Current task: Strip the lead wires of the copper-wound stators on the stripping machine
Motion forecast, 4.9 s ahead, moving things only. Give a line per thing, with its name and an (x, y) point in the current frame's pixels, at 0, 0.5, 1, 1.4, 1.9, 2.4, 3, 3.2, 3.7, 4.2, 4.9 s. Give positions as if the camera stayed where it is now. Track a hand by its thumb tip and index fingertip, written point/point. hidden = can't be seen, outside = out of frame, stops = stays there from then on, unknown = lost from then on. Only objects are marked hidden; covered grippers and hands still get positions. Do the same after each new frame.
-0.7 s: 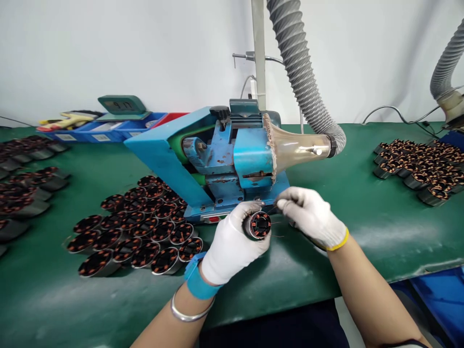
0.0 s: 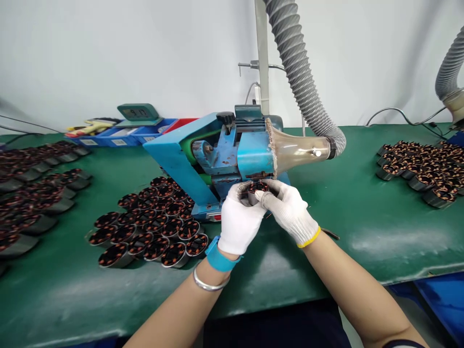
copper-wound stator: (257, 191) (257, 187) (257, 187) (262, 207) (250, 204) (252, 189) (253, 191) (252, 201) (120, 294) hidden hidden
copper-wound stator: (116, 256) (116, 256) (116, 256) (116, 256) (116, 256) (116, 256) (116, 256) (116, 256) (116, 256) (116, 256) (226, 236)
left hand: (267, 194)/(256, 185) (266, 192)/(259, 182) (267, 191)/(257, 183) (273, 213)/(258, 194) (266, 206)/(248, 191) (267, 192)/(256, 181) (270, 191)/(258, 181) (268, 203)/(254, 188) (141, 289)/(142, 264) (123, 268)/(91, 260) (235, 242)/(222, 219)
right hand: (257, 192)/(253, 183) (254, 187)/(252, 182) (257, 188)/(255, 182) (273, 195)/(268, 201) (247, 224)/(254, 192) (249, 200)/(251, 180) (249, 199)/(253, 180) (250, 217)/(254, 189) (238, 270)/(232, 229) (241, 250)/(237, 225) (235, 259)/(235, 221)

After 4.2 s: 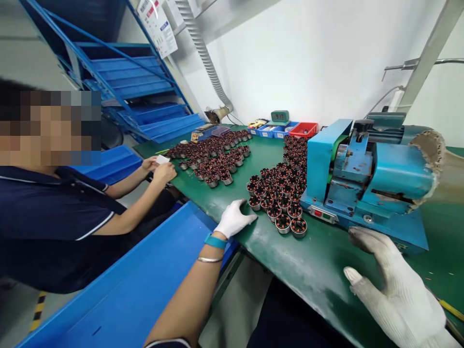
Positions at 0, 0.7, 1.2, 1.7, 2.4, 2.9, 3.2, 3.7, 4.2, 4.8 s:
copper-wound stator: (254, 203) (336, 237) (380, 210) (383, 207) (371, 228) (372, 240) (374, 243) (385, 221) (390, 211) (387, 230)
left hand: (254, 212)/(245, 198) (342, 248)/(333, 219) (387, 224)/(371, 209) (387, 224)/(371, 209) (379, 241)/(373, 218) (385, 247)/(371, 223) (388, 251)/(374, 229) (404, 241)/(381, 211) (411, 229)/(386, 204) (403, 246)/(384, 218)
right hand: (350, 262)/(350, 234) (341, 265)/(347, 229) (382, 216)/(376, 203) (386, 218)/(380, 205) (425, 241)/(406, 224) (453, 226)/(434, 235) outside/(445, 234) (382, 226)/(383, 212) (390, 213)/(386, 205) (390, 228)/(387, 219)

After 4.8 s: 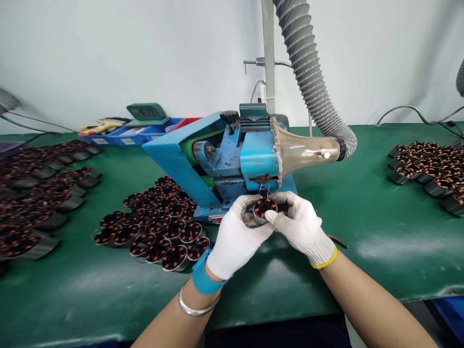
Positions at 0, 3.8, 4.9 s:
copper-wound stator: hidden (126, 313) (233, 246)
left hand: (276, 217)/(263, 199) (143, 315)/(119, 329) (174, 335)/(155, 339)
right hand: (264, 208)/(267, 198) (224, 296)/(203, 292) (223, 259)/(229, 239)

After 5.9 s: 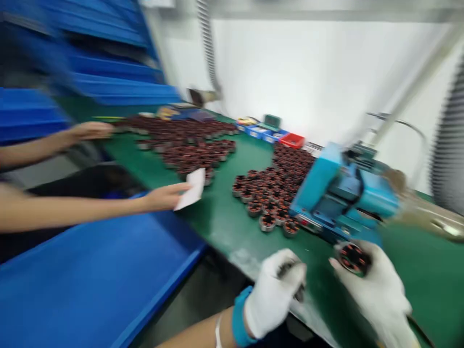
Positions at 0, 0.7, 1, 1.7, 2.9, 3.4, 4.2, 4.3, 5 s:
copper-wound stator: hidden (373, 254) (367, 237) (369, 228) (354, 239) (351, 245) (363, 226) (364, 225) (363, 240)
left hand: (317, 274)/(308, 279) (382, 265)/(365, 237) (378, 244)/(364, 228) (386, 235)/(373, 225) (360, 248)/(354, 226) (364, 253)/(353, 233) (380, 239)/(362, 220) (381, 238)/(363, 219) (372, 252)/(360, 226)

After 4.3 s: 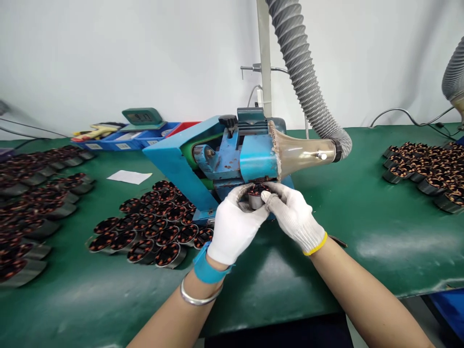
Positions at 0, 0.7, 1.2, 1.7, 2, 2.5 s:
copper-wound stator: (257, 195) (260, 211) (261, 216) (257, 195) stops
left hand: (271, 200)/(259, 188) (270, 218)/(258, 197) (274, 222)/(256, 204) (265, 199)/(254, 189) stops
right hand: (262, 192)/(254, 186) (263, 209)/(262, 196) (285, 194)/(281, 198) (251, 194)/(254, 187) (256, 193)/(254, 190) (255, 196)/(256, 188)

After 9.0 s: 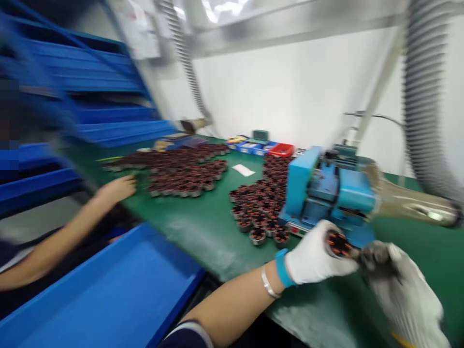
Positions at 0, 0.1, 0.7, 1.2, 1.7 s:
copper-wound stator: (339, 245) (330, 239) (344, 225) (343, 231) (332, 232)
left hand: (362, 272)/(343, 240) (349, 258)/(335, 227) (360, 239)/(347, 220) (354, 244)/(344, 223) (333, 238)/(331, 214)
right hand: (378, 253)/(369, 264) (387, 249)/(375, 251) (341, 229)/(342, 218) (341, 236)/(342, 220) (343, 246)/(341, 238)

